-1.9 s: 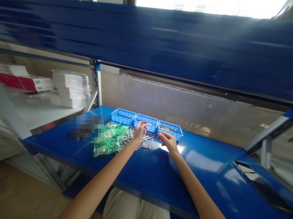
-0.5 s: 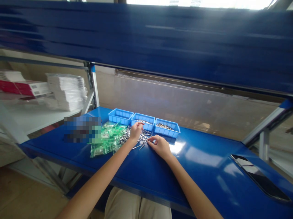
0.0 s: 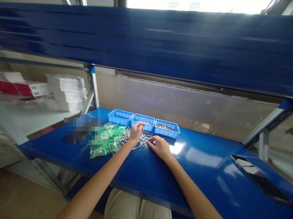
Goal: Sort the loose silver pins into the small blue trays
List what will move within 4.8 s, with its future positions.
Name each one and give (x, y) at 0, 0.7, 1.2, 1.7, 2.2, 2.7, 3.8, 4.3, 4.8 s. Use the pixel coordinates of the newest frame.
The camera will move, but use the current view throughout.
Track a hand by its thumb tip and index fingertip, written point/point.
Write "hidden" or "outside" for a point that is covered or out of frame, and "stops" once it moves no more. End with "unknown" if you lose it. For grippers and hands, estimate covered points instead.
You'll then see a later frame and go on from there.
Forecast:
silver pin: hidden (147, 140) (148, 140) (148, 139) (150, 129) (151, 129) (145, 123) (145, 123) hidden
left hand: (143, 127)/(145, 126) (142, 127)/(144, 126) (142, 127)/(143, 124) (143, 128)/(144, 126) (149, 128)/(148, 126) (150, 127)/(149, 129) (142, 124)/(142, 123) (141, 126)/(143, 123) (144, 128)/(145, 127)
right hand: (149, 142)/(149, 143) (150, 140)/(150, 141) (152, 140)/(153, 142) (150, 139)/(151, 140) (154, 132)/(152, 130) (154, 132)/(152, 130) (160, 131)/(159, 131) (157, 128)/(156, 126) (142, 148)/(146, 134)

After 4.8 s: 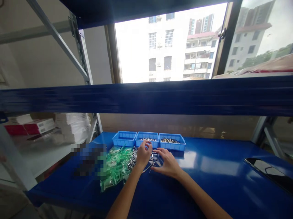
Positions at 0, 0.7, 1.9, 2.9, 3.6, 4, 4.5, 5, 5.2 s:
silver pin: hidden (156, 156) (159, 150) (157, 149) (158, 150) (157, 149) (158, 150) (158, 149) hidden
left hand: (150, 145)/(151, 144) (156, 158)/(159, 155) (158, 151)/(159, 152) (159, 151)/(158, 150) (157, 150)/(157, 149) (157, 151)/(156, 151) (155, 154)/(155, 153) (157, 155)/(155, 156) (157, 154)/(154, 156)
right hand: (153, 168)/(153, 152) (158, 159)/(158, 159) (162, 149)/(162, 150) (160, 151)/(159, 150) (160, 151)/(161, 152) (161, 150)/(161, 151) (162, 149)/(161, 149) stops

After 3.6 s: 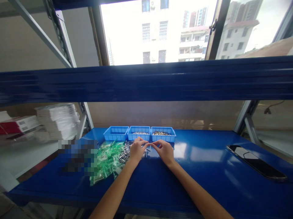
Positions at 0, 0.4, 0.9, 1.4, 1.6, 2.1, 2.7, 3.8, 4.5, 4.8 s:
left hand: (150, 144)/(149, 143) (149, 144)/(148, 145) (148, 147)/(148, 146) (150, 148)/(147, 149) (149, 147)/(147, 149) (141, 145)/(142, 144) (141, 145)/(142, 142) (143, 144)/(142, 142) unknown
right hand: (151, 143)/(153, 145) (153, 143)/(153, 144) (154, 142)/(153, 142) (154, 143)/(153, 141) (154, 143)/(154, 141) (156, 139)/(156, 139) (171, 143)/(156, 148) (207, 161)/(208, 197) (195, 142)/(168, 134) (205, 151)/(167, 138)

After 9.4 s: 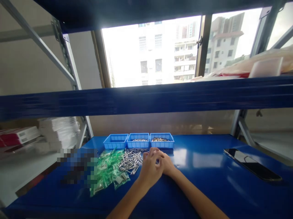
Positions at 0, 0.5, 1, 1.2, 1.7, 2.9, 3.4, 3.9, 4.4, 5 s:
silver pin: hidden hidden hidden (147, 155) (148, 149) (136, 140) hidden hidden hidden hidden
silver pin: hidden hidden hidden hidden hidden hidden hidden hidden (148, 154) (148, 149)
left hand: (161, 160)/(164, 157) (146, 149)/(147, 151) (146, 155)/(145, 154) (146, 155)/(146, 156) (147, 149)/(146, 149) (136, 140)/(135, 139) (139, 140)/(137, 137) (143, 148)/(145, 147) (146, 154)/(147, 155) (147, 149)/(146, 149)
right hand: (151, 162)/(150, 156) (149, 157)/(149, 156) (150, 155)/(150, 156) (150, 154)/(151, 156) (150, 151)/(150, 148) (152, 153)/(151, 152) (150, 157)/(147, 152) (152, 155)/(148, 154) (152, 155)/(149, 155) (151, 152)/(148, 150)

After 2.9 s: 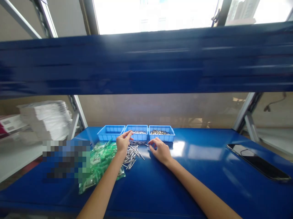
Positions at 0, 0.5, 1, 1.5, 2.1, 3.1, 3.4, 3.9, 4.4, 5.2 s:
silver pin: hidden hidden hidden (146, 147) (146, 141) (147, 142) (136, 135) (135, 131) hidden hidden
left hand: (133, 132)/(132, 131) (137, 132)/(134, 129) (141, 141)/(143, 140) (143, 147)/(145, 148) (145, 142)/(144, 142) (147, 142)/(145, 144) (138, 134)/(138, 135) (135, 132)/(135, 130) (136, 132)/(137, 129) (141, 141)/(143, 142)
right hand: (150, 146)/(149, 145) (147, 151)/(145, 145) (150, 148)/(146, 147) (150, 148)/(147, 148) (149, 145)/(146, 142) (149, 143)/(149, 146) (145, 150)/(145, 147) (142, 164)/(140, 147) (140, 166)/(136, 145) (143, 155)/(139, 152)

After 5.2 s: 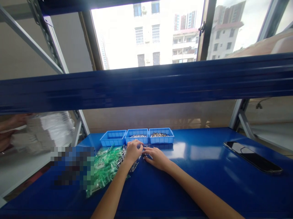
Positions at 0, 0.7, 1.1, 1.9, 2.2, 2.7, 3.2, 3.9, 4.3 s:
silver pin: hidden hidden hidden (147, 149) (147, 150) (148, 150) (148, 144) (149, 145) (145, 141)
left hand: (142, 144)/(145, 145) (151, 153)/(152, 152) (152, 155)/(153, 156) (143, 149)/(144, 149) (145, 149)/(145, 150) (145, 150)/(145, 151) (147, 146)/(147, 146) (149, 148)/(148, 148) (144, 141)/(143, 141)
right hand: (145, 158)/(141, 155) (152, 143)/(152, 142) (152, 147)/(151, 148) (151, 151)/(149, 150) (152, 152)/(149, 151) (153, 151)/(151, 150) (151, 144)/(149, 143) (152, 144)/(151, 145) (152, 148)/(151, 147)

